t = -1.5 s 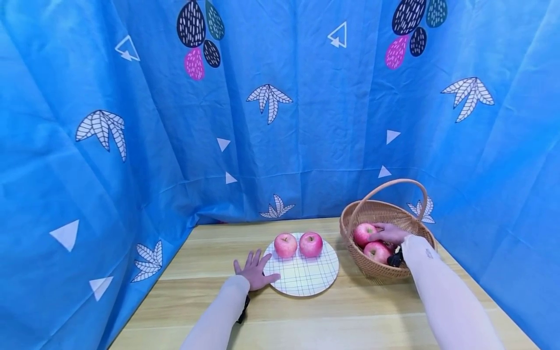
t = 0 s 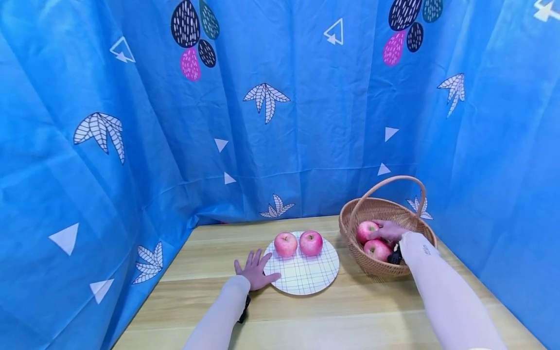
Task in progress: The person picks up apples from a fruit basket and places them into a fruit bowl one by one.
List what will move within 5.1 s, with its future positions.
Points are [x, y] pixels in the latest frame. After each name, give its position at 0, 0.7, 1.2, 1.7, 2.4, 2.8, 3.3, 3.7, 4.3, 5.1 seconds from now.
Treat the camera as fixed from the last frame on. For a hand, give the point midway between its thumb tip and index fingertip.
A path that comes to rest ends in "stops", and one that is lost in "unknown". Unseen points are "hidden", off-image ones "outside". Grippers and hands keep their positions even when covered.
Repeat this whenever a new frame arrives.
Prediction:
red apple: [368, 232] [370, 232] [372, 232] [373, 232] [375, 233] [375, 233] [378, 231] [379, 229] [380, 227] [380, 224]
right hand: [366, 231] [366, 231] [370, 230] [368, 230] [370, 231] [371, 231] [372, 231] [372, 225] [374, 224] [373, 220]

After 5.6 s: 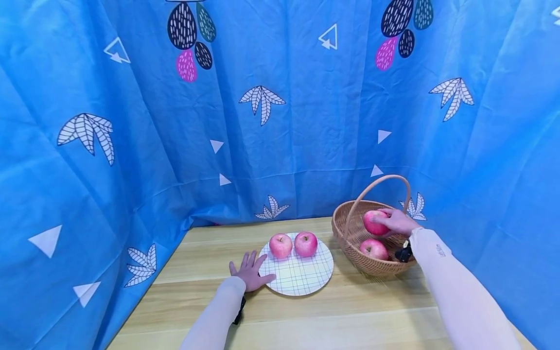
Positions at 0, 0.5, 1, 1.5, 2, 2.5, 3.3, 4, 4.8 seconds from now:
red apple: [375, 223] [378, 221] [381, 220] [385, 219] [389, 221] [389, 221] [384, 225] [374, 229] [356, 234]
right hand: [368, 218] [371, 214] [376, 214] [380, 212] [384, 214] [384, 214] [379, 217] [367, 223] [349, 228]

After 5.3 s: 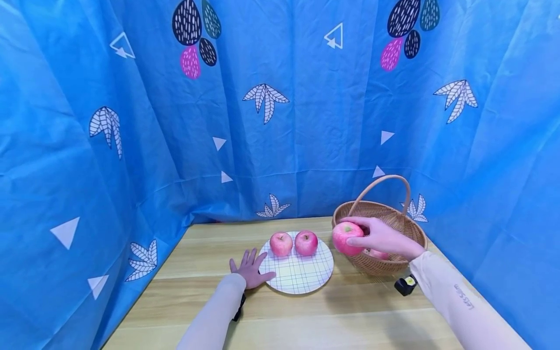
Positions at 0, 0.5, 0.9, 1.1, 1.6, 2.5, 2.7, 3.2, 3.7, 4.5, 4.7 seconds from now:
red apple: [348, 238] [338, 243] [333, 247] [330, 248] [322, 252] [307, 257] [304, 258] [297, 259] [293, 260] [289, 263] [289, 263]
right hand: [341, 233] [329, 237] [324, 241] [321, 242] [313, 245] [300, 250] [297, 251] [290, 250] [286, 253] [281, 258] [280, 259]

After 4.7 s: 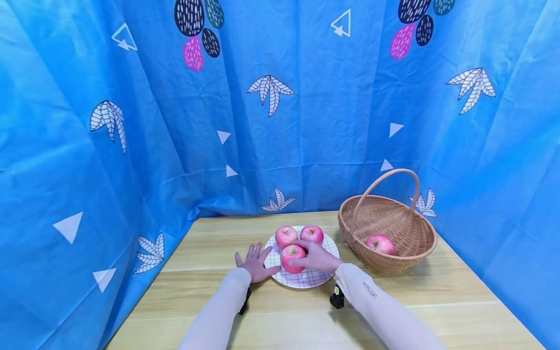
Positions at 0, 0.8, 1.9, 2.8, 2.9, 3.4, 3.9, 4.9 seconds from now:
right hand: [285, 254] [283, 253] [283, 255] [290, 253] [291, 253] [300, 253] [312, 250] [343, 243]

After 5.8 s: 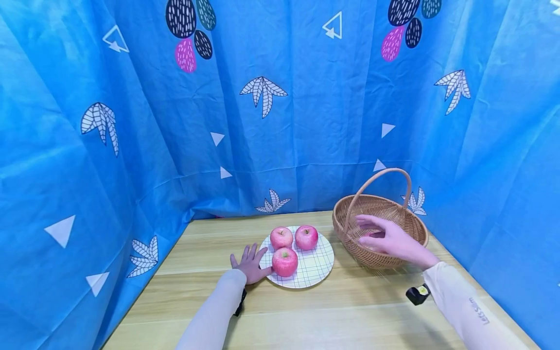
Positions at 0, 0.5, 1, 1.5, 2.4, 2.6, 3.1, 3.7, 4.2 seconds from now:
right hand: [355, 230] [361, 225] [366, 220] [368, 219] [374, 224] [374, 226] [374, 231] [372, 236] [371, 238]

